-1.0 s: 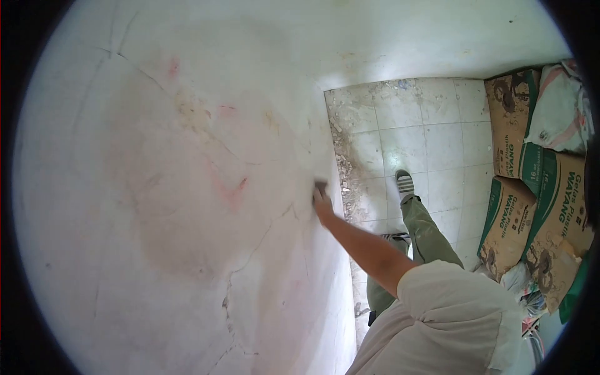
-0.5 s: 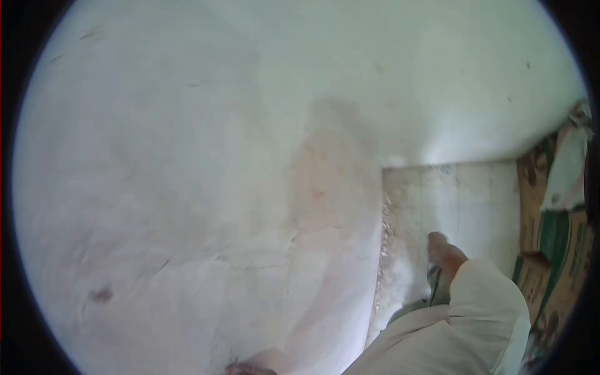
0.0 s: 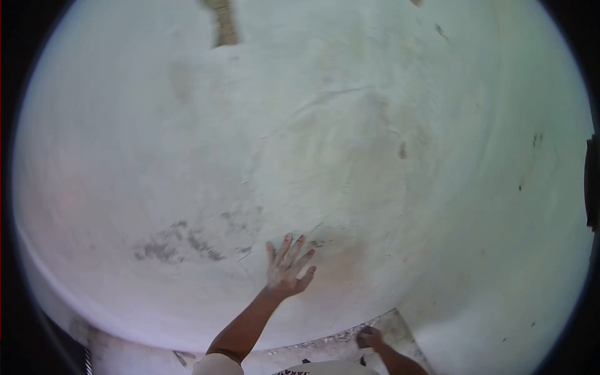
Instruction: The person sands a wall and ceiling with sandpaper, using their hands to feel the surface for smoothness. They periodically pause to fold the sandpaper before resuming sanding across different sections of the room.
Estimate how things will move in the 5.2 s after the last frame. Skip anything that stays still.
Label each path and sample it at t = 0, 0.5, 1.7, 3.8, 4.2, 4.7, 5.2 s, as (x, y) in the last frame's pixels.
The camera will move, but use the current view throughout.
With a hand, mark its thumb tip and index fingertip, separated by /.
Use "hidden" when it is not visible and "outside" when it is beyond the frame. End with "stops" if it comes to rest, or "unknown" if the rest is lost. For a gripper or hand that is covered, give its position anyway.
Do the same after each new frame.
folded brown sandpaper: (364, 337) (282, 358) (194, 343) hidden hidden hidden hidden
left hand: (310, 268)/(308, 254) (275, 349)/(278, 342) (193, 346)/(192, 345) unknown
right hand: (360, 335)/(361, 332) (278, 347)/(277, 344) (142, 301)/(136, 295) unknown

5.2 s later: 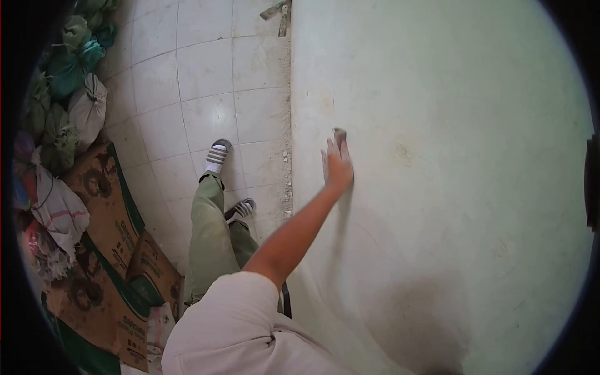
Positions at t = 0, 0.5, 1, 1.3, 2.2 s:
folded brown sandpaper: hidden (343, 222) (286, 255) (314, 164) (318, 52)

